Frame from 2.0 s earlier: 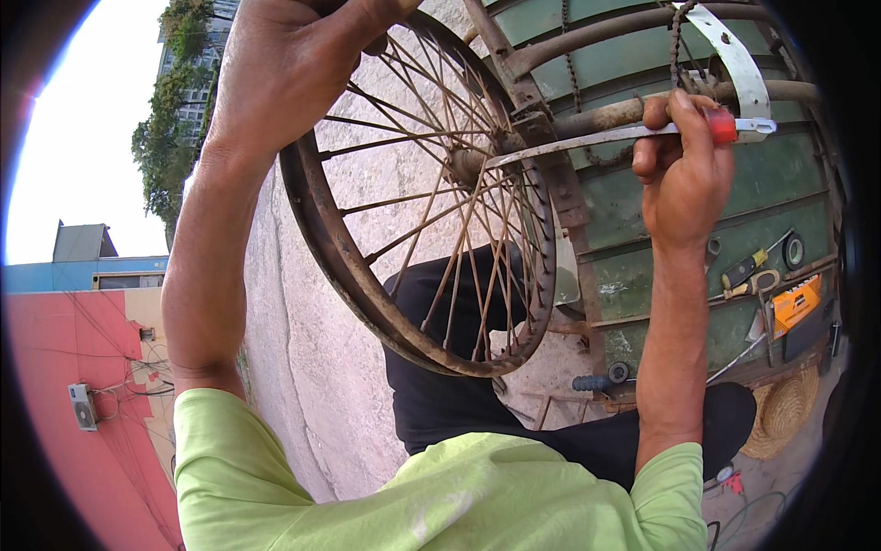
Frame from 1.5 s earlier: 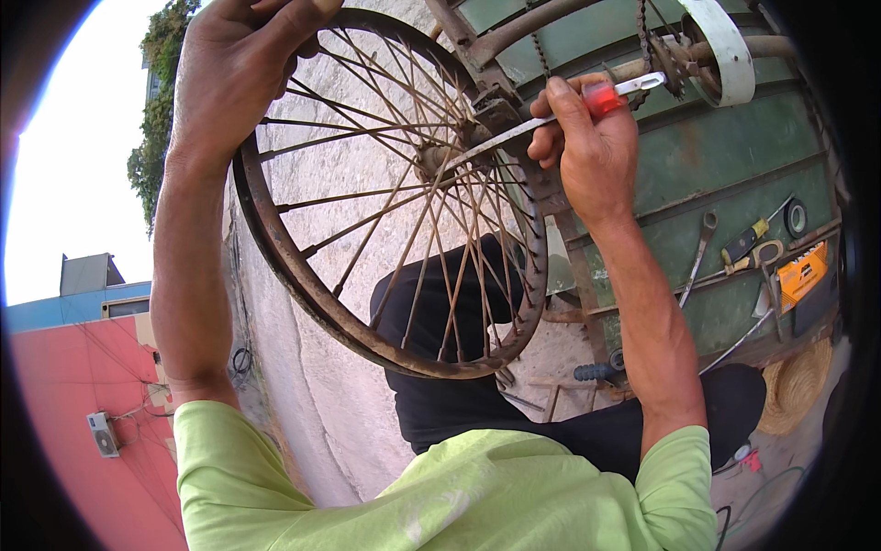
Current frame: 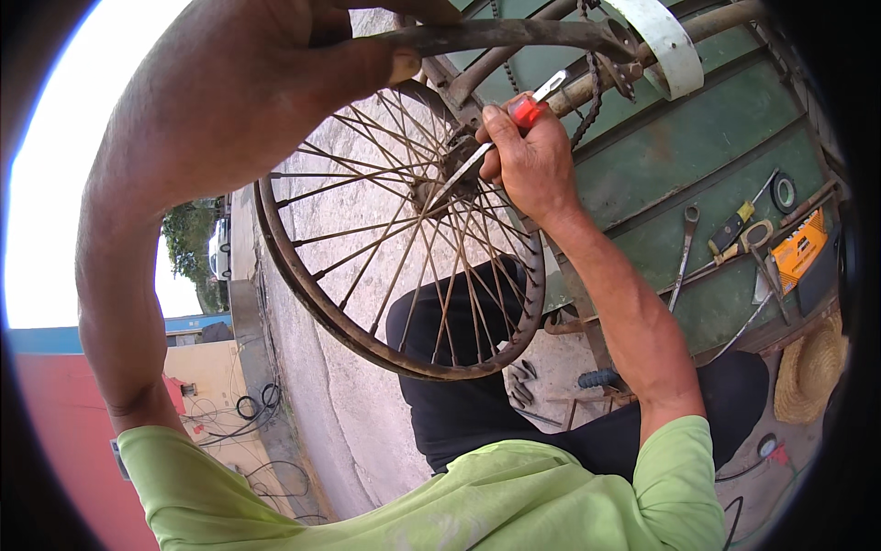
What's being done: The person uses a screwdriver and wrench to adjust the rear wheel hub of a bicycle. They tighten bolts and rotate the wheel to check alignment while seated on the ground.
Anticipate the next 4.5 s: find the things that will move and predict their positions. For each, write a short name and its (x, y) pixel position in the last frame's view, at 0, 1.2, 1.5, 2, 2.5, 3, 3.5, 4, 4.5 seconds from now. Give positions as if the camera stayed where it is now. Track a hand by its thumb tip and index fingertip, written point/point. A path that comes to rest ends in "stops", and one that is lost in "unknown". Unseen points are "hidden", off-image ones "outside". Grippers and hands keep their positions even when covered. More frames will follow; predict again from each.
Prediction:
long flat screwdriver with red collar: (493, 139) (562, 109) (579, 110) (564, 126) (554, 126) (546, 120) (530, 126) (549, 130) (553, 129)
long dark metal wrench: (496, 33) hidden hidden (356, 46) (396, 30) (522, 18) (580, 74) outside (372, 45)
left hand: (415, 74)/(436, 30) (310, 48)/(303, 30) (294, 69)/(296, 43) (325, 113)/(322, 73) (329, 112)/(329, 70) (385, 80)/(406, 36) (485, 43)/(495, 11) (368, 140)/(359, 60) (322, 183)/(307, 152)
right hand: (487, 110)/(492, 131) (573, 56)/(566, 85) (596, 59)/(589, 76) (577, 83)/(564, 111) (554, 90)/(552, 116) (542, 91)/(545, 112) (525, 96)/(536, 108) (547, 91)/(548, 113) (549, 89)/(541, 118)

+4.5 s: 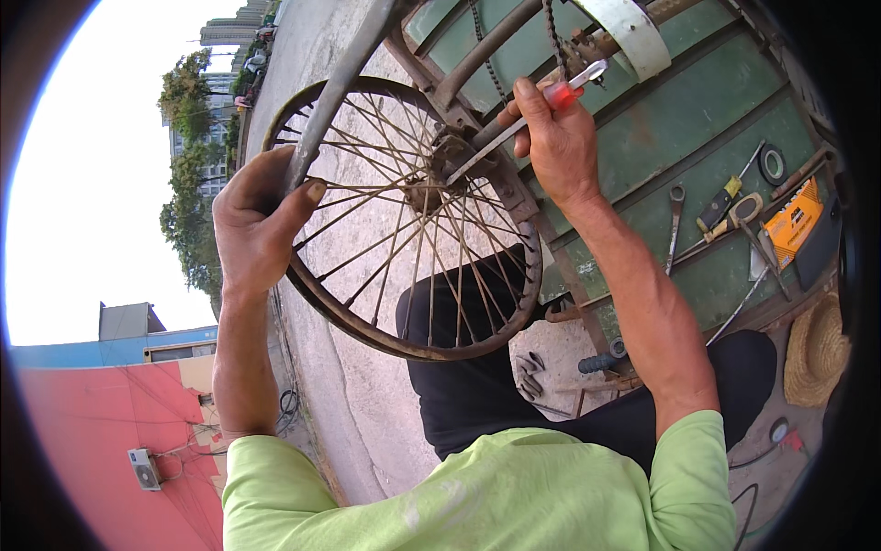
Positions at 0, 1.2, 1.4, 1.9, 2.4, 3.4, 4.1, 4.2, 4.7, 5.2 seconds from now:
long flat screwdriver with red collar: (523, 121) (526, 117) (525, 117) (527, 124) (530, 129) (641, 172) (636, 171) (634, 172) (566, 132) (543, 125)
long dark metal wrench: (351, 62) (372, 88) (368, 88) (379, 64) (367, 54) (340, 61) (268, 86) (295, 94) (319, 77) (324, 69)
left hand: (317, 185)/(303, 159) (326, 206)/(310, 167) (327, 193)/(310, 163) (334, 164)/(321, 142) (331, 143)/(326, 124) (328, 104)/(315, 86) (272, 142)/(272, 127) (296, 161)/(285, 137) (313, 114)/(296, 90) (321, 111)/(304, 89)
right hand: (514, 84)/(513, 112) (491, 123)/(491, 139) (489, 122)/(491, 138) (494, 122)/(497, 139) (500, 128)/(501, 141) (604, 164)/(590, 173) (587, 168)/(581, 179) (586, 169)/(580, 181) (524, 139)/(524, 153) (502, 137)/(503, 151)

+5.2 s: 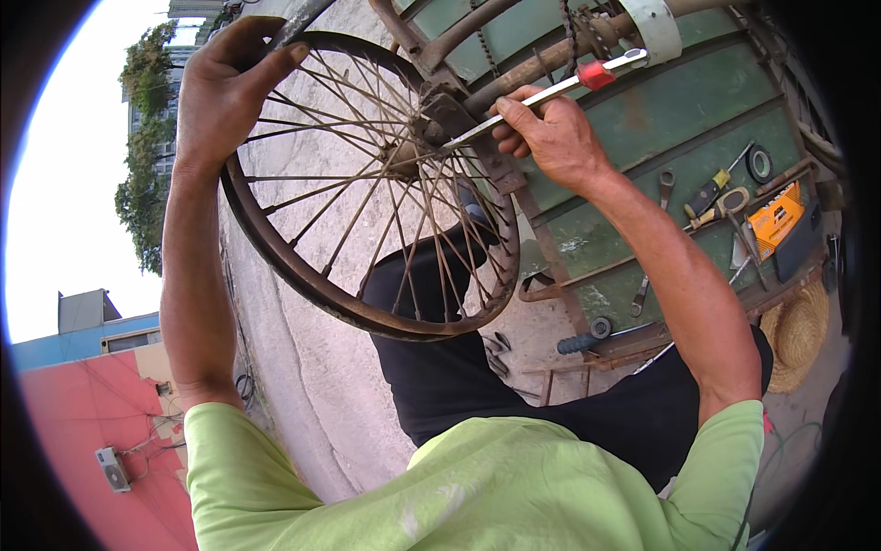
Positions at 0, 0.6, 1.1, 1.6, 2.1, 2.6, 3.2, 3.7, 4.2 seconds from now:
long flat screwdriver with red collar: (544, 95) (538, 96) (533, 94) (544, 78) (555, 78) (557, 74) (555, 80) (544, 88) (539, 94)
long dark metal wrench: (314, 8) outside outside (479, 7) (382, 32) (261, 1) (263, 3) (337, 17) (319, 6)
left hand: (304, 53)/(286, 30) (307, 49)/(299, 14) outside (373, 106)/(378, 29) (315, 141)/(300, 79) (249, 78)/(228, 38) (265, 34)/(248, 2) (303, 124)/(272, 63) (300, 72)/(281, 24)
right hand: (500, 102)/(496, 117) (496, 103)/(494, 117) (492, 106)/(492, 120) (503, 88)/(500, 100) (515, 82)/(508, 98) (514, 80)/(508, 99) (511, 86)/(505, 100) (499, 98)/(500, 112) (497, 103)/(494, 115)

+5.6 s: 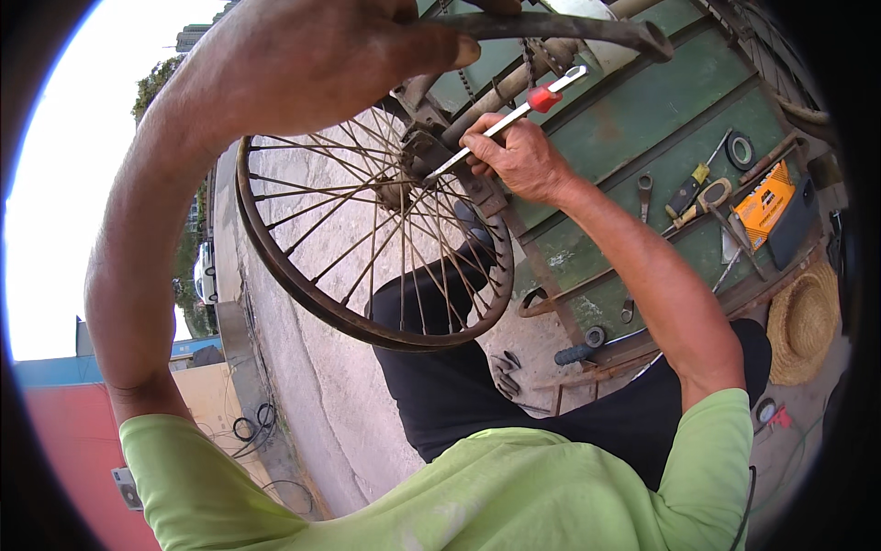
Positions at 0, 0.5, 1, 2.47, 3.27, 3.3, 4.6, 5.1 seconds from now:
long dark metal wrench: (537, 25) (441, 88) (407, 100) (395, 74) (602, 7) (617, 6) (363, 52) (377, 76)
left hand: (452, 56)/(481, 19) (357, 166)/(360, 119) (335, 164)/(341, 126) (325, 141)/(328, 105) (535, 4)/outside (527, 30)/(560, 13) (319, 136)/(310, 110) (326, 168)/(314, 137)

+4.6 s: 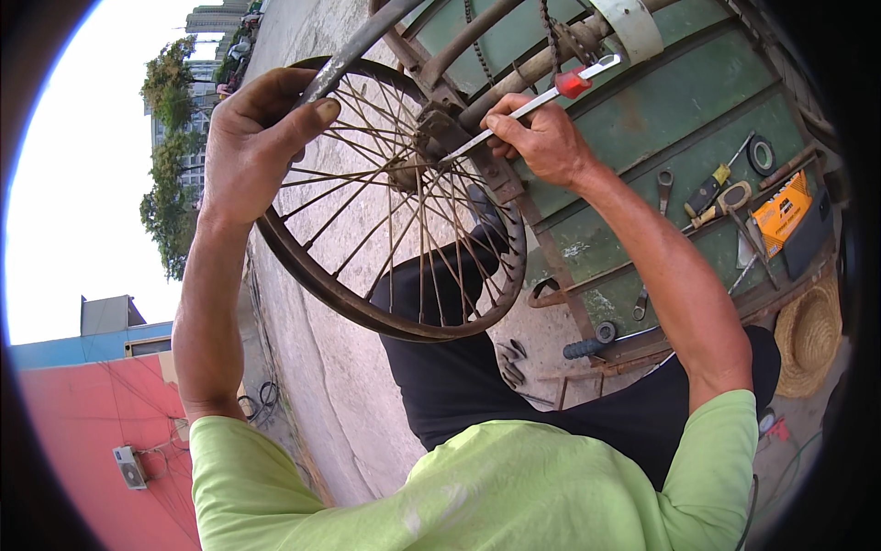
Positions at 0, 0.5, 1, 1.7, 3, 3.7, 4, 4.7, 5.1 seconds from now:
long dark metal wrench: (379, 26) (393, 51) outside (457, 105) (315, 34) (330, 34) (265, 21) (288, 43) (272, 53)
left hand: (328, 113)/(320, 86) (335, 147)/(323, 114) (508, 20)/outside (374, 198)/(368, 134) (288, 104)/(274, 74) (295, 106)/(285, 75) (258, 56)/(254, 38) (270, 127)/(255, 93) (270, 100)/(257, 75)
right hand: (490, 118)/(487, 126) (489, 118)/(489, 128) (484, 120)/(484, 131) (490, 118)/(487, 125) (490, 132)/(495, 134) (486, 137)/(490, 137) (487, 139)/(492, 137) (488, 144)/(495, 144) (484, 147)/(494, 149)

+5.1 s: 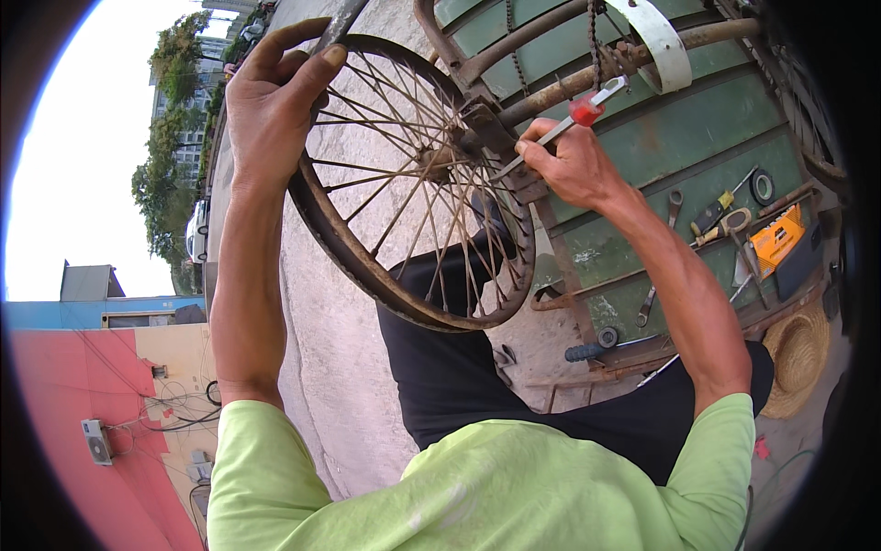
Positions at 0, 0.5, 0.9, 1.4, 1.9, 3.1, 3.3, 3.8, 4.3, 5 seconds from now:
long flat screwdriver with red collar: (559, 129) (559, 167) (480, 371) (324, 389) (354, 274) (384, 267) (368, 276) (367, 253) (382, 220) (388, 207)
long dark metal wrench: (350, 11) outside outside (300, 240) (339, 230) (330, 251) (329, 249) (334, 247) (338, 246) (333, 252)
rusty spoked wheel without tire: (427, 174) (428, 168) (463, 148) (436, 159) stops
left hand: (340, 56)/(325, 30) (335, 23)/(331, 12) (273, 38)/(283, 10) (310, 260)/(326, 244) (344, 251)/(365, 247) (336, 266)/(354, 259) (335, 263)/(354, 258) (340, 260)/(358, 256) (341, 258)/(360, 252) (334, 264)/(357, 258)
right hand: (523, 145)/(527, 150) (534, 156)/(518, 156) (455, 368)/(458, 326) (323, 417)/(321, 386) (358, 308)/(356, 287) (387, 301)/(383, 283) (367, 310)/(368, 290) (364, 279)/(367, 268) (373, 243)/(386, 229) (372, 225)/(386, 213)

